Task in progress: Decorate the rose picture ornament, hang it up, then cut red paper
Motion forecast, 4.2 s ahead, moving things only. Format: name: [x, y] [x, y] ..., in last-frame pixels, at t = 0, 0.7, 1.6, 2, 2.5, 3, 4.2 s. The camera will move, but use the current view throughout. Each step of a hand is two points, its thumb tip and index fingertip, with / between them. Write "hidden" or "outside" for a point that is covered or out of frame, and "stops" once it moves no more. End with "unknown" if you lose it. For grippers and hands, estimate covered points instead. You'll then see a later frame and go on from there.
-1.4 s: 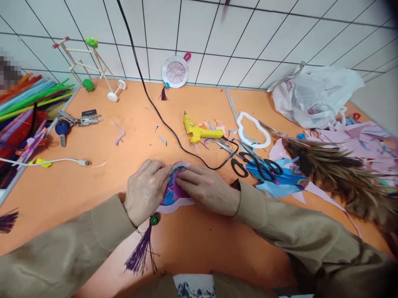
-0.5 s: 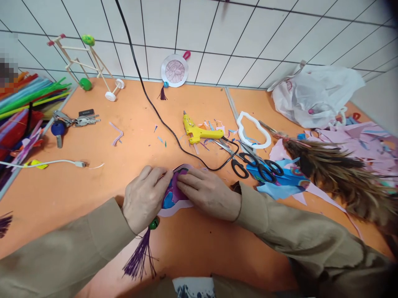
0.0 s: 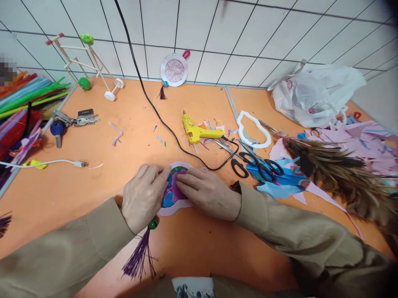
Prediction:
left hand: [166, 178]/[170, 168] [168, 174]/[169, 172] [167, 173]/[172, 163] [168, 174]/[174, 164] [167, 174]/[173, 164] [167, 177]/[176, 167] [167, 181]/[173, 182]
right hand: [181, 187]/[177, 185] [182, 187]/[178, 186] [182, 187]/[178, 185] [182, 187]/[180, 188] [181, 188]/[177, 186] [181, 188]/[178, 186] [205, 137]/[194, 131]

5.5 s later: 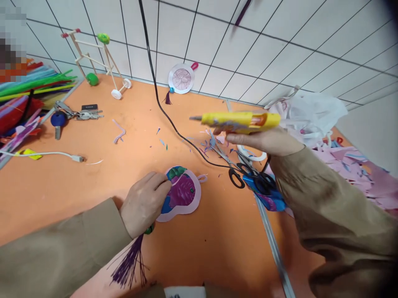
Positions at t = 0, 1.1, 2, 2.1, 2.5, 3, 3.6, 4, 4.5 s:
yellow hot glue gun: [239, 122] [199, 161] stops
right hand: [222, 137]/[218, 132] [198, 165]/[207, 162] [201, 162]/[207, 160] stops

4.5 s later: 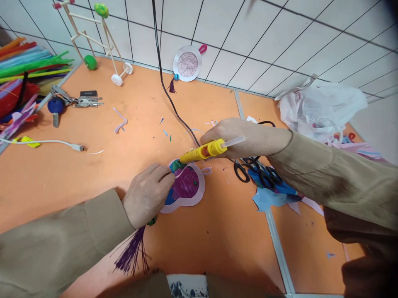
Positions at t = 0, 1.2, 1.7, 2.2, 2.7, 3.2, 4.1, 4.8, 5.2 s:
yellow hot glue gun: [204, 151] [202, 151] [202, 152] [203, 152] [203, 152] [203, 152] [203, 153] [208, 141] [202, 123]
right hand: [207, 154]/[214, 152] [203, 157]/[212, 149] [203, 159]/[212, 151] [205, 157]/[212, 151] [205, 157]/[213, 151] [205, 157]/[213, 152] [206, 154]/[212, 151] [206, 147]/[220, 143] [204, 128]/[198, 116]

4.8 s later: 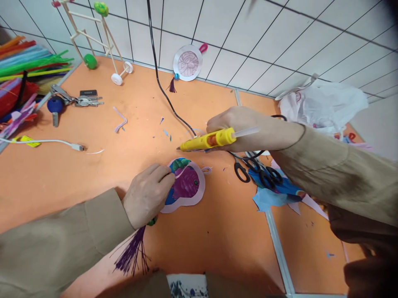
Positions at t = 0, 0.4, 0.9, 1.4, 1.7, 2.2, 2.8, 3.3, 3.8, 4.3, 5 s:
yellow hot glue gun: [208, 141] [203, 123] [186, 126] [192, 125] stops
left hand: [172, 177]/[175, 179] [174, 177]/[175, 181] [173, 173]/[175, 177] [172, 170]/[175, 177] [172, 168]/[175, 174] [171, 166]/[173, 168] [169, 163]/[172, 167] [169, 162]/[171, 168] [170, 166]/[174, 171] [170, 166]/[173, 170] [168, 163]/[174, 162]
right hand: [207, 147]/[221, 143] [204, 128]/[199, 116] [201, 133]/[192, 131] [196, 153]/[191, 153] [187, 157]/[186, 159] [185, 157]/[187, 161] [185, 157]/[187, 160] [180, 158]/[187, 160] [182, 156]/[188, 159] [186, 159]/[178, 162] [192, 160]/[191, 156]

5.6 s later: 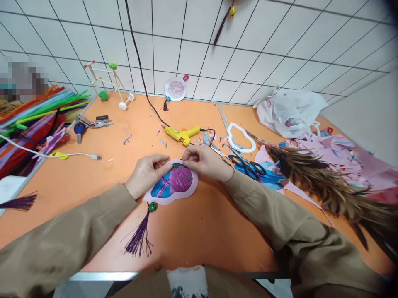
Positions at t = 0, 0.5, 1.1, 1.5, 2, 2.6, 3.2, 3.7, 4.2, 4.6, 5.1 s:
pink-framed rose ornament with purple tassel: [173, 182] [172, 180] [175, 175] [176, 172] [178, 168] [178, 167] [182, 164] [184, 162] [185, 164] [185, 166] [184, 167]
left hand: [173, 165]/[172, 162] [177, 159]/[171, 169] [174, 157]/[166, 171] [171, 156]/[165, 170] [163, 151]/[161, 166] [168, 148]/[164, 166] [177, 150]/[173, 164] [177, 148]/[169, 165] [180, 152]/[172, 167] [181, 153]/[176, 167] [173, 143]/[179, 164]
right hand: [184, 164]/[185, 164] [177, 158]/[182, 162] [180, 152]/[185, 158] [179, 153]/[185, 157] [179, 152]/[186, 155] [181, 150]/[185, 154] [185, 146]/[187, 150] [186, 146]/[188, 150] [186, 147]/[188, 151] [186, 148]/[188, 153] [186, 150]/[188, 155]

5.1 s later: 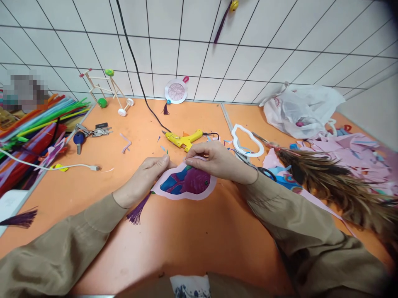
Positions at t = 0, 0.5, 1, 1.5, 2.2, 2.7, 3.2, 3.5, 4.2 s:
pink-framed rose ornament with purple tassel: [185, 180] [185, 181] [184, 178] [170, 155] [175, 155] [175, 162] [173, 164] [170, 157] [172, 193]
left hand: [172, 156]/[180, 177] [181, 165]/[170, 181] [179, 164]/[168, 179] [159, 147]/[157, 160] [155, 149]/[156, 168] [155, 150]/[158, 166] [158, 149]/[158, 162] [155, 149]/[161, 159] [159, 183]/[156, 174]
right hand: [186, 161]/[189, 165] [187, 159]/[191, 165] [187, 158]/[186, 161] [202, 130]/[202, 139] [186, 150]/[185, 156] [184, 154]/[180, 156] [186, 148]/[187, 156] [182, 161]/[179, 159] [180, 182]/[176, 178]

